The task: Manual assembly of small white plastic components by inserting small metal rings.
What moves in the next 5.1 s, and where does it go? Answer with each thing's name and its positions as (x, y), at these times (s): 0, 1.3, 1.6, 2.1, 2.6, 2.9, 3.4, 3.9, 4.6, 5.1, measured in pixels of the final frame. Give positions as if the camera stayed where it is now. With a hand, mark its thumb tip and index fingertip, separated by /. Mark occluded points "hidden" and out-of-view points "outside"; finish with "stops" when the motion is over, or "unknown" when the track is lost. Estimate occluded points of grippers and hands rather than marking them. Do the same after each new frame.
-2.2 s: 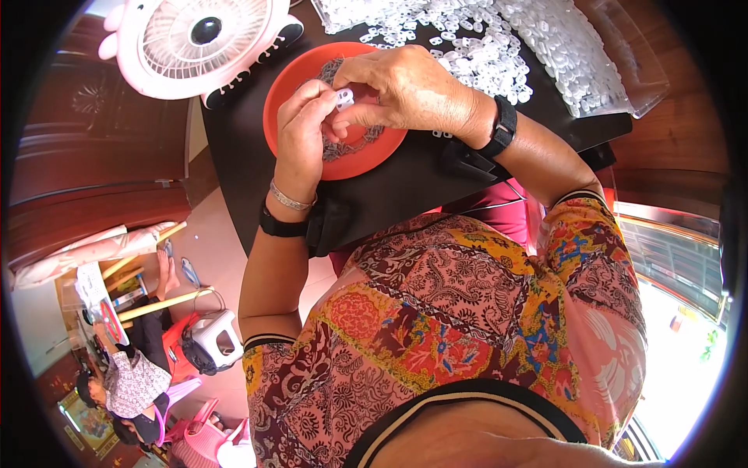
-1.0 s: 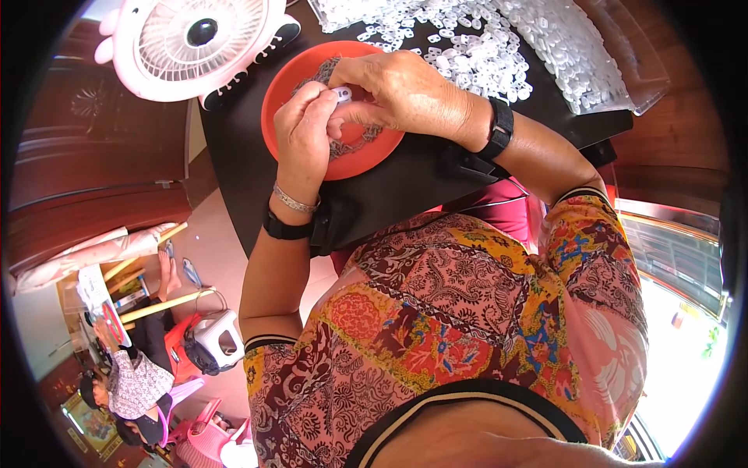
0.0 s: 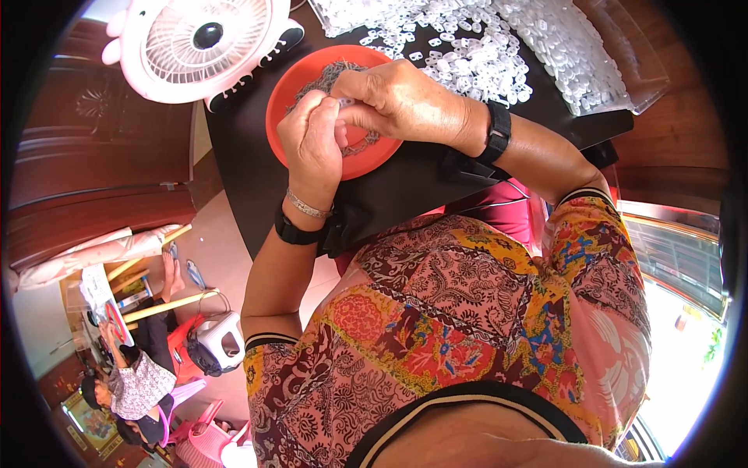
small white plastic clip: hidden hidden hidden (359, 52) (327, 84) (329, 80) (321, 82) (331, 85) (343, 95) (345, 97)
left hand: (331, 100)/(342, 117) (316, 83)/(323, 100) (317, 84)/(326, 101) (327, 83)/(337, 95) (317, 79)/(332, 95) (325, 80)/(337, 96) (316, 83)/(326, 99) (327, 85)/(336, 102) (341, 98)/(344, 112) (343, 100)/(346, 117)
right hand: (342, 122)/(343, 103) (432, 34)/(426, 28) (438, 39)/(438, 37) (355, 46)/(353, 42) (335, 81)/(331, 77) (339, 81)/(332, 76) (380, 92)/(382, 90) (369, 79)/(362, 73) (345, 78)/(348, 87) (341, 88)/(351, 96)

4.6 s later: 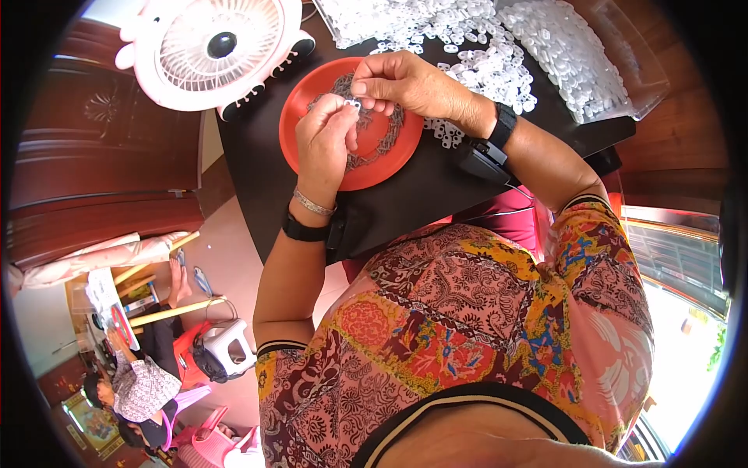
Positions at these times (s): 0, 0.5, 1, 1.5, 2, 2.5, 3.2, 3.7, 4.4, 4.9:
small white plastic clip: (353, 105) (355, 107) (341, 103) (347, 104) (343, 104) (359, 94) (325, 97) (337, 92) (326, 95) (329, 103)
rounded white plastic tab: hidden hidden hidden hidden hidden hidden hidden hidden (387, 66) (345, 100)
left hand: (351, 108)/(353, 121) (352, 110)/(356, 127) (339, 104)/(343, 122) (342, 103)/(346, 121) (339, 104)/(345, 121) (360, 96)/(363, 110) (325, 97)/(332, 107) (337, 94)/(342, 105) (321, 96)/(334, 110) (319, 106)/(336, 113)
right hand: (355, 88)/(357, 97) (351, 98)/(360, 106) (370, 47)/(372, 46) (406, 55)/(402, 51) (411, 60)/(406, 59) (427, 57)/(422, 54) (406, 32)/(400, 29) (438, 78)/(432, 58) (390, 72)/(388, 64) (349, 99)/(334, 95)

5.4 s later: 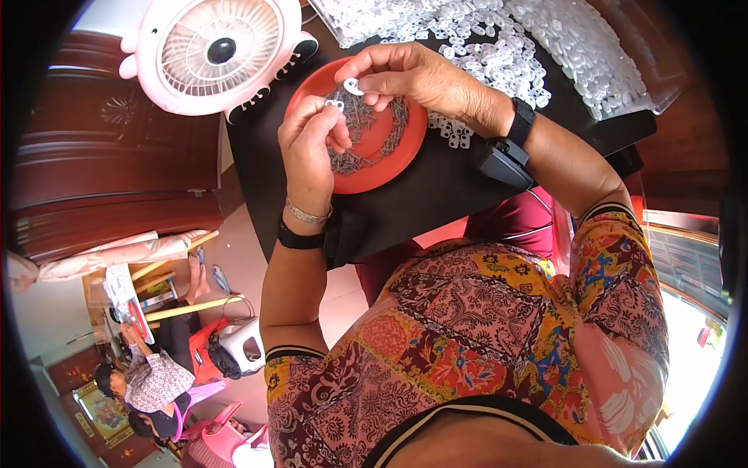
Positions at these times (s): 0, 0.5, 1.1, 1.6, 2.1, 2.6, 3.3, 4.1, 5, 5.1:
small white plastic clip: (335, 105) (345, 108) (348, 106) (345, 105) (353, 108) (357, 111) (356, 105) (449, 42) hidden hidden
rounded white plastic tab: (353, 87) (349, 89) (345, 98) (345, 101) (353, 105) (357, 108) (356, 103) (449, 42) hidden hidden
left hand: (330, 106)/(339, 121) (340, 109)/(347, 124) (341, 109)/(353, 124) (341, 106)/(355, 115) (335, 105)/(362, 109) (341, 111)/(366, 117) (337, 106)/(359, 111) (329, 97)/(352, 107) unknown
right hand: (361, 86)/(341, 83) (360, 86)/(343, 83) (355, 102)/(341, 95) (356, 119)/(340, 102) (352, 129)/(343, 102) (354, 128)/(348, 106) (354, 125)/(343, 99) (449, 46)/(442, 38) (448, 61)/(446, 57) (447, 61)/(446, 57)

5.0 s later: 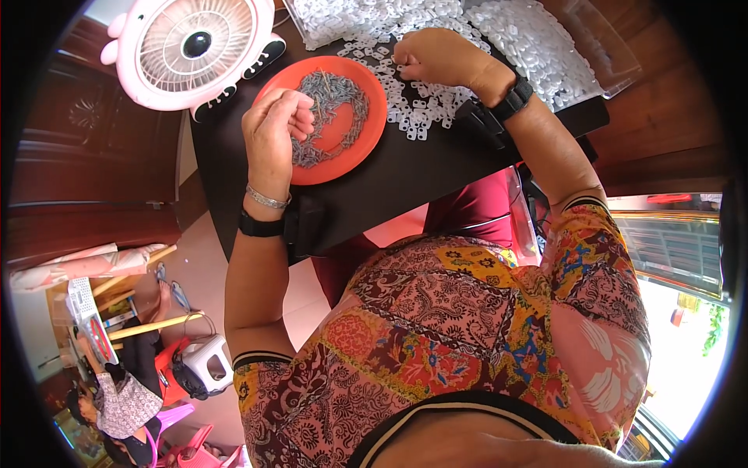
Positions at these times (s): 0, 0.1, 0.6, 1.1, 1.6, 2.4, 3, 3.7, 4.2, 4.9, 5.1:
small white plastic clip: hidden hidden hidden (348, 68) (318, 107) (299, 102) (307, 103) (316, 111) (313, 108) (294, 101) (289, 99)
right hand: (409, 66)/(408, 62) (409, 66)/(407, 63) (372, 61)/(369, 53) (349, 63)/(346, 61) (327, 103)/(319, 100) (332, 105)/(327, 98) (323, 107)/(318, 95) (331, 110)/(318, 102) (329, 115)/(311, 97) (330, 133)/(316, 121) (340, 132)/(331, 126)

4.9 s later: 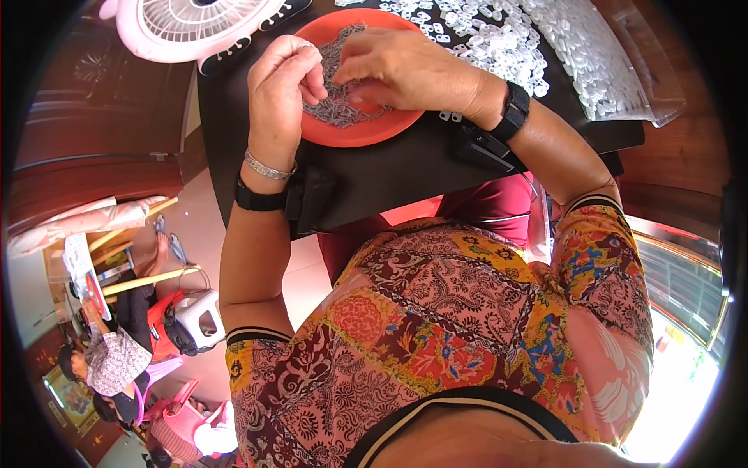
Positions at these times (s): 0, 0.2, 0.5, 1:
left hand: (310, 49)/(320, 62) (313, 50)/(322, 62) (313, 50)/(325, 66) (327, 53)/(334, 70)
right hand: (359, 93)/(346, 79) (370, 93)/(361, 86) (369, 85)/(366, 80) (366, 61)/(364, 60)

